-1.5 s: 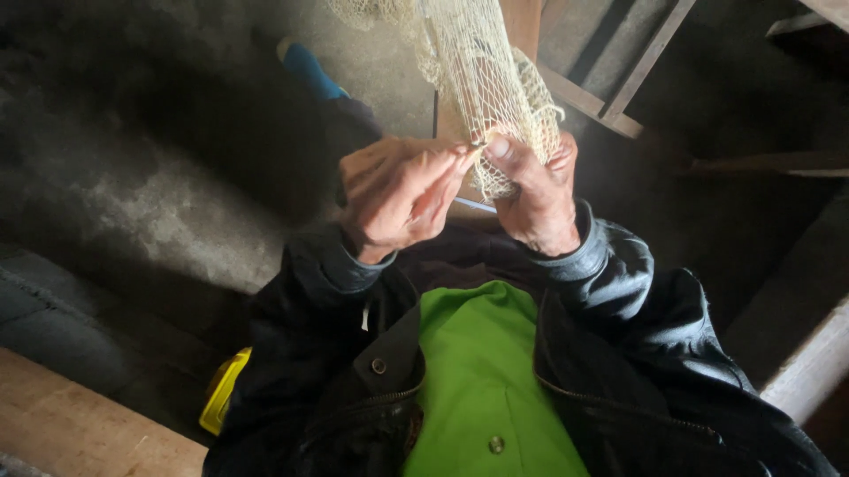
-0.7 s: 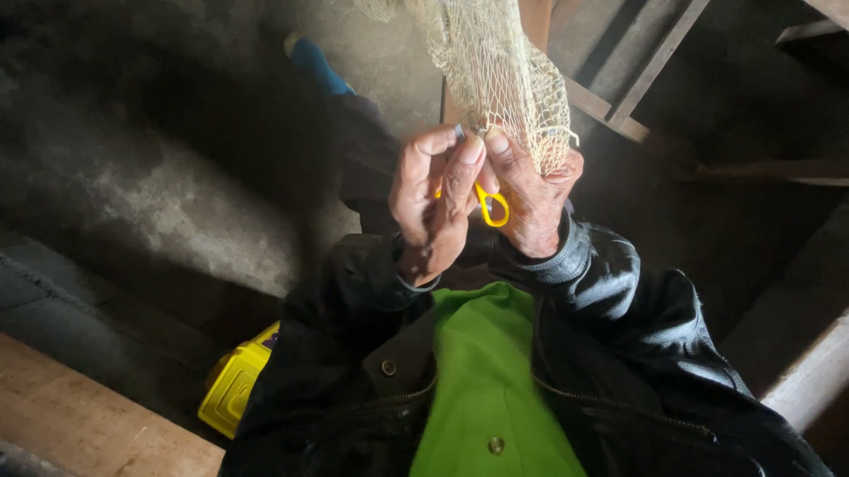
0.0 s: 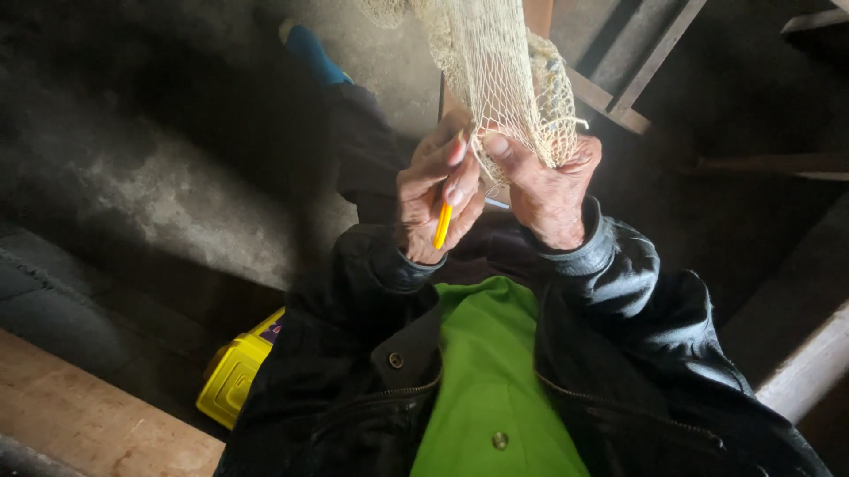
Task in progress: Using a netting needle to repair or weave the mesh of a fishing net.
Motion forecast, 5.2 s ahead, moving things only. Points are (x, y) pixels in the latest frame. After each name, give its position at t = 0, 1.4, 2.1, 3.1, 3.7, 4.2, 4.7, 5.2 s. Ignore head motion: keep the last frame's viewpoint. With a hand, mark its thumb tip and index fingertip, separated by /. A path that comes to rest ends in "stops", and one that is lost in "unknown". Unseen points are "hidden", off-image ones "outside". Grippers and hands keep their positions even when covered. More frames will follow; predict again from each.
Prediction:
cream fishing net: (501, 80) (495, 89) (491, 89) (499, 78) (502, 81) (500, 92) (495, 87) (495, 99)
yellow-handled scissors: (448, 201) (459, 184) (438, 221) (447, 213) (450, 218) (433, 219) (443, 216) (462, 217)
left hand: (457, 143)/(466, 139) (468, 161)/(469, 153) (449, 161)/(454, 157) (452, 149)/(463, 148) (453, 160)/(467, 153) (457, 156)/(462, 156) (456, 154)/(466, 148) (460, 166)/(474, 156)
right hand: (486, 130)/(508, 94) (466, 136)/(480, 123) (454, 156)/(467, 150) (472, 142)/(493, 133) (480, 147)/(499, 133) (482, 152)/(497, 136) (457, 170)/(478, 139) (472, 157)/(482, 136)

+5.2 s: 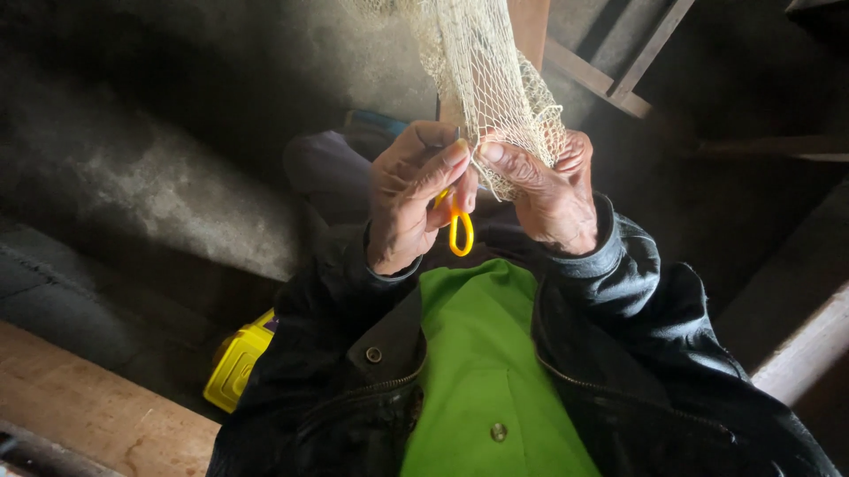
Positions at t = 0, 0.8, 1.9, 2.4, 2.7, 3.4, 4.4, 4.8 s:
yellow-handled scissors: (459, 207) (469, 204) (448, 196) (429, 214) (420, 210) (426, 213) stops
left hand: (456, 155)/(470, 144) (480, 180)/(475, 158) (452, 182)/(467, 169) (445, 155)/(462, 153) (442, 153)/(459, 149) (454, 164)/(469, 160) (463, 157)/(467, 162) (455, 163)/(466, 168)
right hand: (468, 146)/(478, 124) (490, 151)/(492, 135) (483, 146)/(489, 138) (468, 181)/(484, 135) (465, 175)/(478, 140) (482, 169)/(494, 134) (478, 164)/(497, 133) (478, 155)/(491, 129)

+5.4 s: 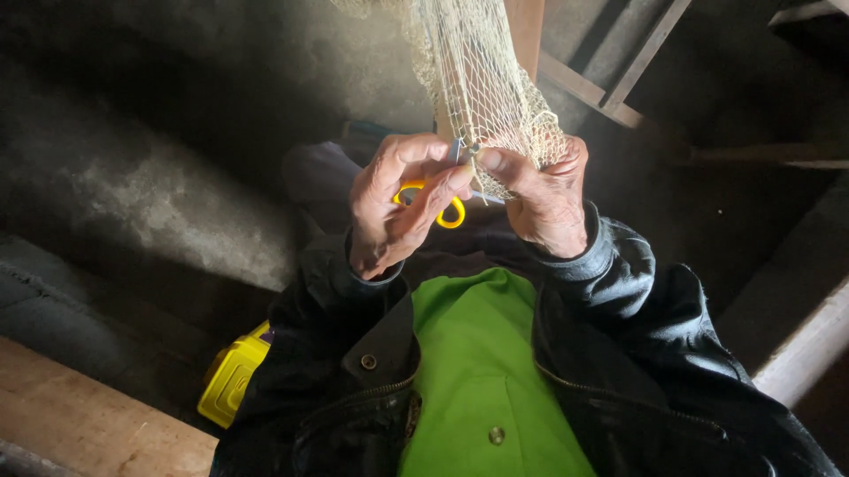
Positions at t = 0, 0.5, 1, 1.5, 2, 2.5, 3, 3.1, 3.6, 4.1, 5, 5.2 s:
cream fishing net: (491, 87) (492, 86) (492, 83) (488, 79) (499, 77) (460, 81) (463, 74) (466, 74) (467, 80) (459, 86) (485, 72) (484, 72)
yellow-handled scissors: (442, 195) (445, 188) (456, 209) (458, 197) (450, 219) (426, 170) (415, 176) (413, 179) (413, 187) (418, 175) (412, 194) (427, 192)
left hand: (461, 180)/(456, 153) (465, 170)/(459, 158) (461, 174)/(452, 161) (449, 174)/(448, 165) (440, 187)/(445, 177) (449, 140)/(448, 109) (438, 141)/(441, 131) (431, 140)/(438, 132) (442, 150)/(446, 142) (439, 139)/(435, 141) (426, 148)/(440, 139) (318, 290)/(453, 170)
right hand: (473, 155)/(481, 137) (484, 147)/(495, 133) (479, 149)/(487, 138) (475, 141)/(480, 141) (489, 119)/(484, 111) (478, 131)/(457, 114) (480, 138)/(471, 105) (477, 151)/(471, 109) (458, 140)/(463, 110) (466, 133)/(461, 127) (482, 113)/(475, 73) (479, 117)/(472, 109)

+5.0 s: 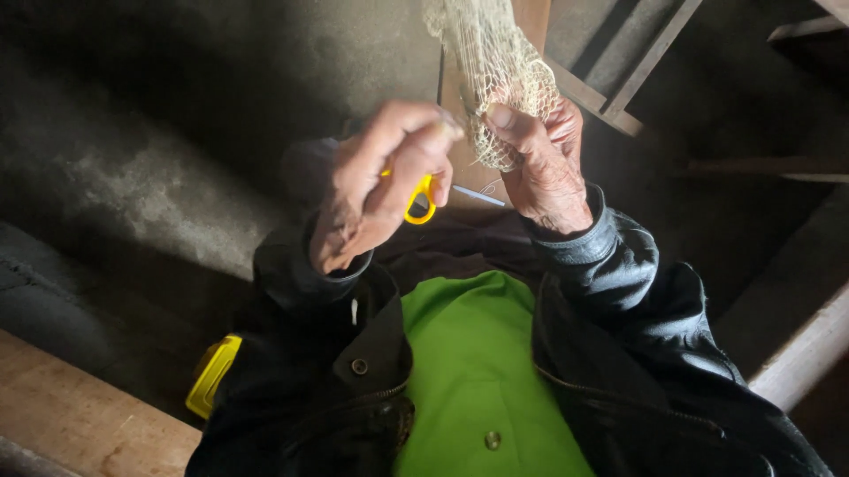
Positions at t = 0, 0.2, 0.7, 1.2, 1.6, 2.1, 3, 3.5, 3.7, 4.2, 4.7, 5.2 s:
yellow-handled scissors: (418, 188) (435, 186) (440, 175) (442, 180) (456, 178) (458, 177) (460, 190) (451, 204) (445, 203) (455, 202) (450, 201) (445, 211)
left hand: (433, 143)/(447, 134) (321, 280)/(460, 165) (460, 152)/(462, 114) (452, 132)/(457, 123) (449, 132)/(456, 121) (449, 131)/(454, 122) (462, 154)/(469, 129) (446, 151)/(463, 134) (446, 150)/(463, 137) (450, 151)/(462, 137) (454, 156)/(462, 139) (447, 158)/(462, 143)
right hand: (491, 110)/(485, 69) (488, 113)/(482, 105) (485, 116)/(488, 97) (482, 118)/(485, 99) (486, 122)/(485, 93) (488, 115)/(488, 105) (482, 110)/(476, 105) (487, 118)/(485, 106) (490, 114)/(498, 104) (489, 121)/(481, 121) (488, 123)/(510, 130) (487, 128)/(487, 129)

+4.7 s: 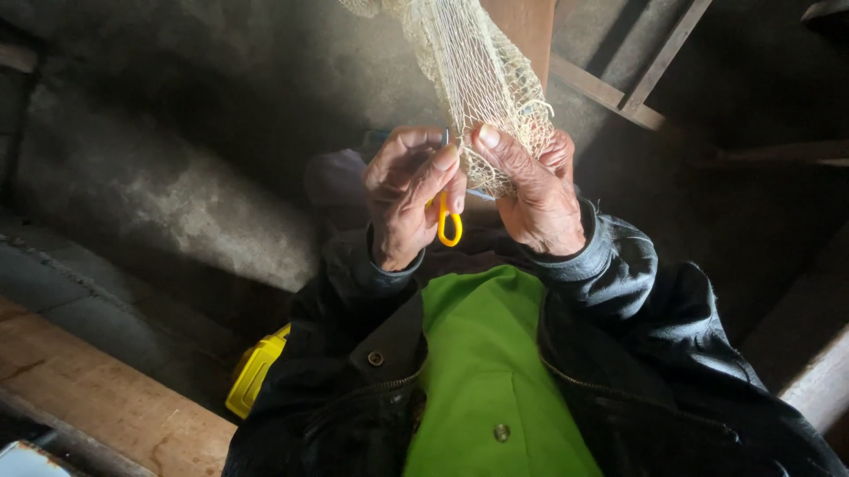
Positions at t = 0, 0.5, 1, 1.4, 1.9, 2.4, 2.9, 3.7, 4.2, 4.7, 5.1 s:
cream fishing net: (483, 82) (473, 89) (483, 88) (473, 92) (473, 92) (466, 91) (474, 89) (476, 85) (474, 94) (478, 90) (482, 91)
yellow-handled scissors: (447, 201) (445, 212) (446, 207) (445, 214) (438, 216) (439, 214) (437, 203) (439, 206) (439, 223) (433, 212) (442, 210)
left hand: (449, 160)/(455, 143) (444, 162)/(457, 147) (446, 165)/(454, 146) (442, 158)/(445, 149) (442, 166)/(456, 150) (438, 171)/(441, 153) (448, 164)/(439, 143) (442, 162)/(444, 143) (443, 174)/(444, 153) (455, 183)/(452, 154) (459, 173)/(458, 158)
right hand: (474, 127)/(497, 132) (476, 132)/(476, 132) (475, 139)/(490, 133) (478, 135)/(475, 123) (466, 147)/(464, 137) (465, 157)/(469, 143) (461, 156)/(475, 143) (466, 155)/(469, 148) (476, 159)/(479, 130) (469, 153)/(476, 143) (477, 159)/(480, 155)

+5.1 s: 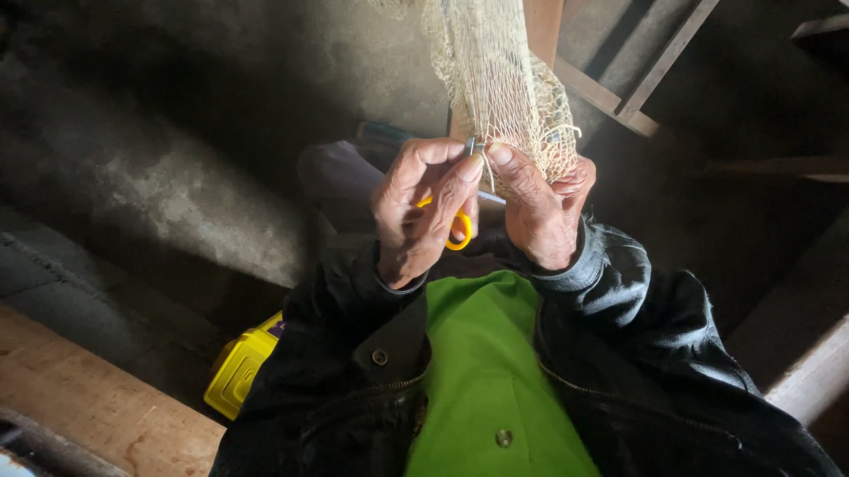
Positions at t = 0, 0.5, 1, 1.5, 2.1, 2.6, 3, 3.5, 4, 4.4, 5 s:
cream fishing net: (501, 85) (503, 91) (493, 97) (492, 98) (504, 98) (508, 88) (515, 97) (489, 94) (485, 100) (492, 104) (492, 95)
yellow-handled scissors: (455, 208) (449, 213) (454, 218) (454, 208) (434, 191) (440, 211) (453, 208) (430, 215) (423, 217) (430, 202) hidden
left hand: (475, 169)/(474, 154) (461, 171)/(462, 158) (453, 179)/(458, 164) (468, 180)/(462, 163) (469, 169)/(469, 158) (456, 160)/(469, 167) (477, 188)/(476, 173) (448, 173)/(459, 173) (444, 172)/(446, 168) (456, 174)/(456, 164) (468, 182)/(484, 172)
right hand: (492, 156)/(494, 152) (490, 166)/(496, 164) (476, 165)/(477, 169) (486, 158)/(484, 160) (468, 157)/(475, 138) (469, 149)/(475, 136) (481, 168)/(493, 160) (473, 172)/(484, 150) (469, 172)/(477, 146) (477, 163)/(479, 137) (487, 169)/(488, 143)

